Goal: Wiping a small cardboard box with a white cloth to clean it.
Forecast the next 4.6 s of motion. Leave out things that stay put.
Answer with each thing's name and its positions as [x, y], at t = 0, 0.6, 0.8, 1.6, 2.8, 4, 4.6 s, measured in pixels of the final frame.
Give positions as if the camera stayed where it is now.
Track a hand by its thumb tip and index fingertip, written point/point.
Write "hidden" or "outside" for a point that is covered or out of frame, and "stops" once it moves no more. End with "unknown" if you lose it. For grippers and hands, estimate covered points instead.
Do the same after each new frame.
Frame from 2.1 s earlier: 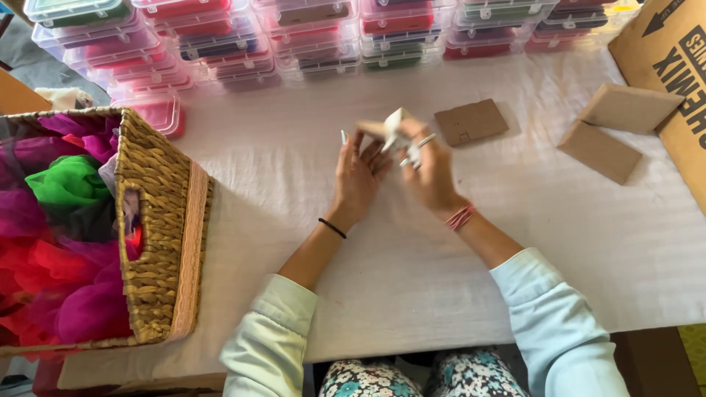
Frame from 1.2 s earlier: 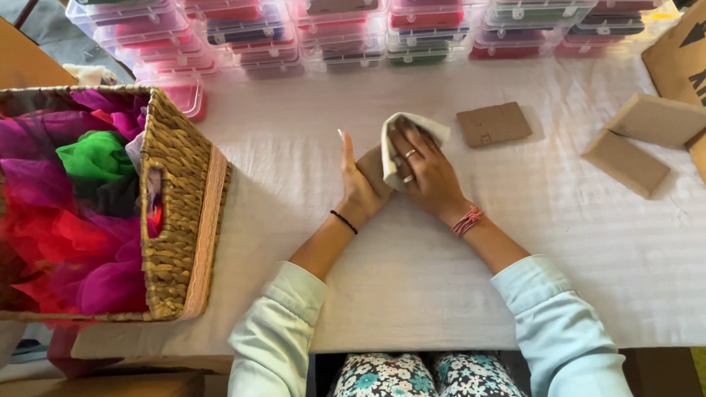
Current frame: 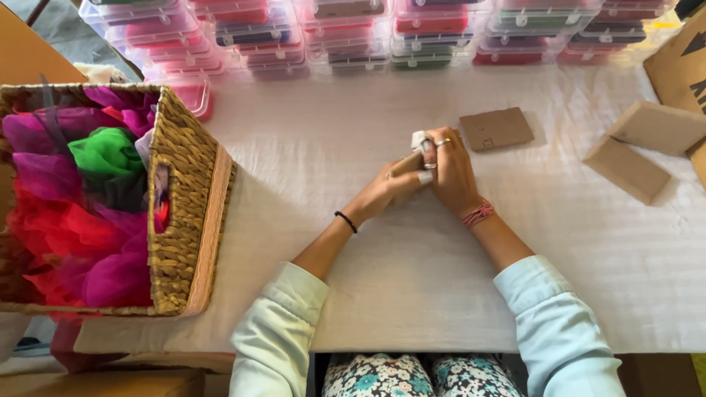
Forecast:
white cloth: [421, 143] [409, 135] [416, 130] [408, 128] [446, 119] [438, 128] [404, 153]
small flat cardboard box with black print: [409, 167] [401, 161] [401, 159] [396, 152] [422, 148] [407, 154] [382, 141]
left hand: [418, 169]/[426, 169] [411, 170]/[413, 161] [414, 168]/[414, 150] [406, 166]/[408, 161] [419, 160]/[419, 135] [403, 151]/[394, 144] [385, 144]/[372, 134]
right hand: [428, 146]/[424, 138] [421, 154]/[410, 137] [427, 158]/[415, 135] [423, 162]/[401, 136] [448, 142]/[442, 110] [446, 137]/[435, 124] [413, 157]/[410, 136]

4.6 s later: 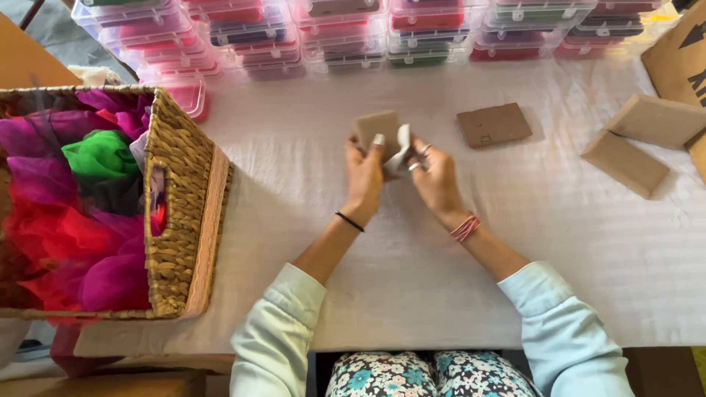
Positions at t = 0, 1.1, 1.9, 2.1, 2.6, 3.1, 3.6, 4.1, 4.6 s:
white cloth: [400, 151] [438, 142] [436, 114] [405, 125] [389, 136] [379, 145] [396, 134] [380, 145] [388, 142]
small flat cardboard box with black print: [378, 139] [421, 160] [402, 144] [376, 137] [377, 140] [389, 131] [408, 135] [388, 133] [392, 133]
left hand: [382, 142]/[369, 132] [401, 144]/[412, 152] [380, 137]/[391, 145] [357, 133]/[368, 136] [368, 139]/[378, 139] [347, 138]/[381, 130] [369, 145]/[397, 141] [352, 143]/[379, 128] [365, 144]/[382, 139]
right hand: [410, 155]/[406, 133] [437, 125]/[434, 134] [442, 125]/[436, 118] [420, 142]/[419, 123] [404, 163]/[387, 145] [397, 185]/[378, 165] [387, 175]/[378, 144] [388, 184]/[368, 162] [402, 182]/[379, 159]

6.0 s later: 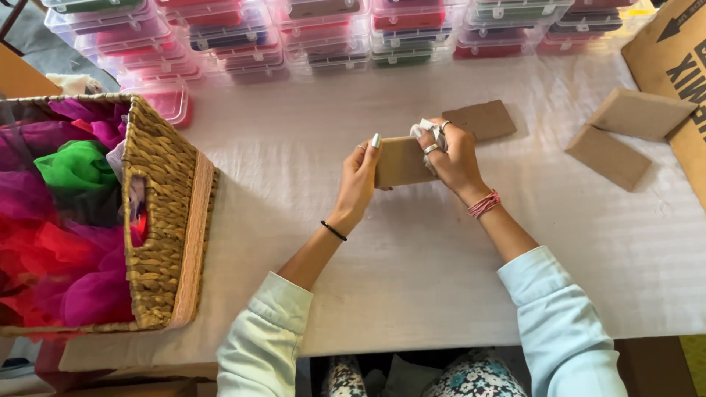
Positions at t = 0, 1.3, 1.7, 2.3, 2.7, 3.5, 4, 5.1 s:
white cloth: [428, 136] [368, 151] [420, 113] [445, 129] [549, 101] [506, 129] [503, 134] [480, 126]
small flat cardboard box with black print: [405, 161] [384, 142] [391, 152] [377, 166] [379, 162] [379, 162] [379, 162] [373, 164]
small flat brown cardboard box: [480, 121] [480, 121] [480, 121] [480, 121] [480, 121] [480, 121] [480, 121] [441, 109]
left hand: [373, 139]/[390, 143] [344, 141]/[379, 138] [380, 146]/[389, 139] [377, 155]/[374, 146] [418, 174]/[413, 157] outside outside [372, 172]/[346, 143]
right hand: [419, 131]/[419, 129] [390, 178]/[364, 151] [433, 139]/[417, 116] [461, 125]/[448, 113] [568, 93]/[557, 93] [488, 118]/[513, 109] [479, 129]/[506, 113] [459, 116]/[472, 111]

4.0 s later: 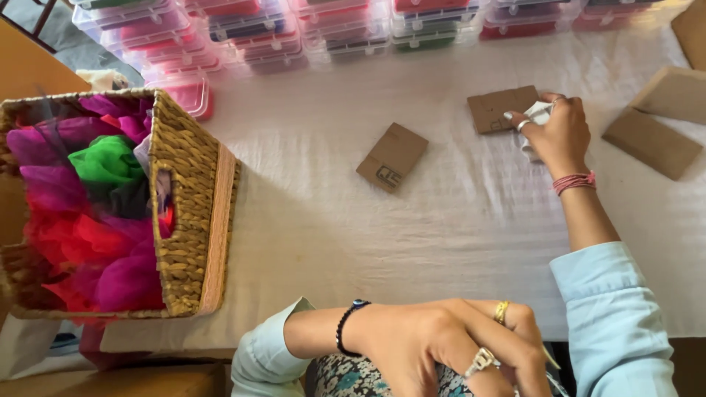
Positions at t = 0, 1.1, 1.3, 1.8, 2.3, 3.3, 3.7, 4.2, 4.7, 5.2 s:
white cloth: [536, 122] [512, 115] [427, 169] [429, 173] [462, 169] [427, 179] [436, 183] [431, 178] [490, 108] [408, 145]
small flat cardboard box with black print: [393, 157] [395, 155] [391, 165] [397, 187] [406, 185] [400, 129] [389, 135] [383, 138] [375, 134] [386, 133]
small flat brown cardboard box: [504, 110] [468, 98] [406, 151] [402, 156] [406, 149] [405, 131] [396, 137] [390, 142] [389, 143] [392, 150]
left hand: outside [394, 163]/[367, 134] [382, 156]/[369, 139] [385, 158]/[380, 148] [397, 165]/[382, 146] [393, 138]/[398, 118] [387, 140]/[401, 130] [386, 143]/[396, 133] [373, 136]/[402, 132] [375, 141]/[401, 141]
right hand: [509, 117]/[541, 99] [488, 104]/[502, 99] [423, 159]/[418, 140] [405, 179]/[415, 145] [438, 151]/[446, 133] [405, 181]/[417, 129] [406, 182]/[412, 138] [409, 175]/[414, 144] [497, 106]/[489, 97] [419, 179]/[398, 144]

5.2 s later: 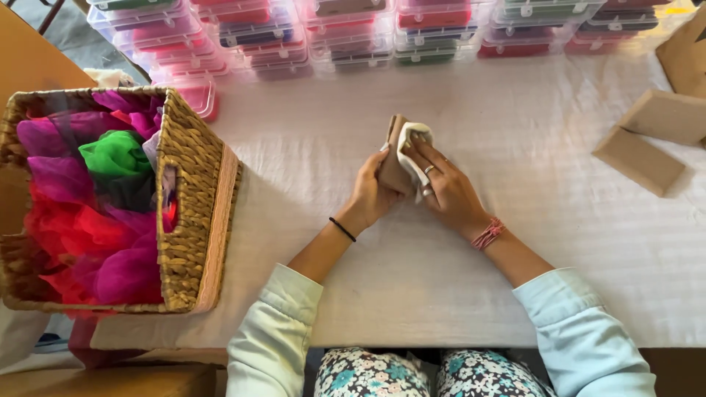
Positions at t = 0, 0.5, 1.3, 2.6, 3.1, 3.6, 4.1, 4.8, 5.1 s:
white cloth: [414, 152] [426, 132] [422, 119] [382, 161] [406, 146] [432, 142] [403, 158] [405, 165] [409, 170]
small flat cardboard box with black print: [390, 141] hidden hidden hidden [371, 143] [397, 150] hidden hidden hidden
small flat brown cardboard box: [398, 157] [408, 163] [412, 171] [374, 152] [388, 153] [412, 164] [386, 153] [383, 147] [395, 157]
left hand: [380, 148]/[405, 149] [387, 147]/[416, 153] [381, 143]/[417, 155] [352, 143]/[389, 146] [388, 154]/[397, 152] [408, 167]/[408, 169] [371, 148]/[373, 143] [368, 145]/[373, 138] [372, 156]/[380, 153]
right hand: [422, 186]/[404, 151] [432, 172]/[416, 145] [430, 154]/[412, 134] [385, 204]/[374, 171] [410, 182]/[402, 151] [442, 154]/[444, 118] [419, 173]/[416, 143] [414, 174]/[416, 145] [421, 169]/[423, 135]

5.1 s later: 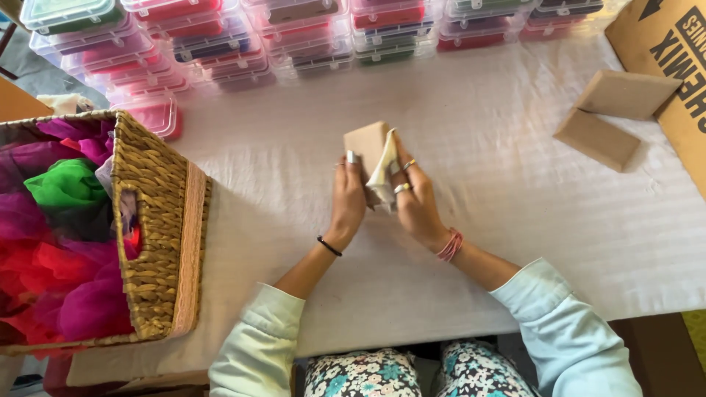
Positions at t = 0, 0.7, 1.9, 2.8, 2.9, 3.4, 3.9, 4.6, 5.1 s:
white cloth: [383, 171] [418, 156] [365, 159] [413, 142] [414, 145] [416, 156] [400, 143] [411, 140] [433, 129]
small flat brown cardboard box: [370, 159] [399, 163] [354, 149] [408, 179] [405, 181] [412, 191] [382, 170] [383, 167] [371, 157]
left hand: [346, 160]/[355, 156] [415, 204]/[377, 141] [352, 159]/[368, 149] [394, 180]/[405, 160] [389, 175]/[412, 164] [412, 189]/[403, 174] [380, 165]/[380, 169] [368, 159]/[375, 157] [356, 155]/[363, 155]
right hand: [394, 169]/[393, 136] [433, 132]/[417, 132] [377, 185]/[365, 155] [426, 138]/[411, 136] [424, 137]/[408, 143] [418, 137]/[418, 147] [405, 154]/[401, 136] [415, 150]/[404, 142] [435, 140]/[447, 104]

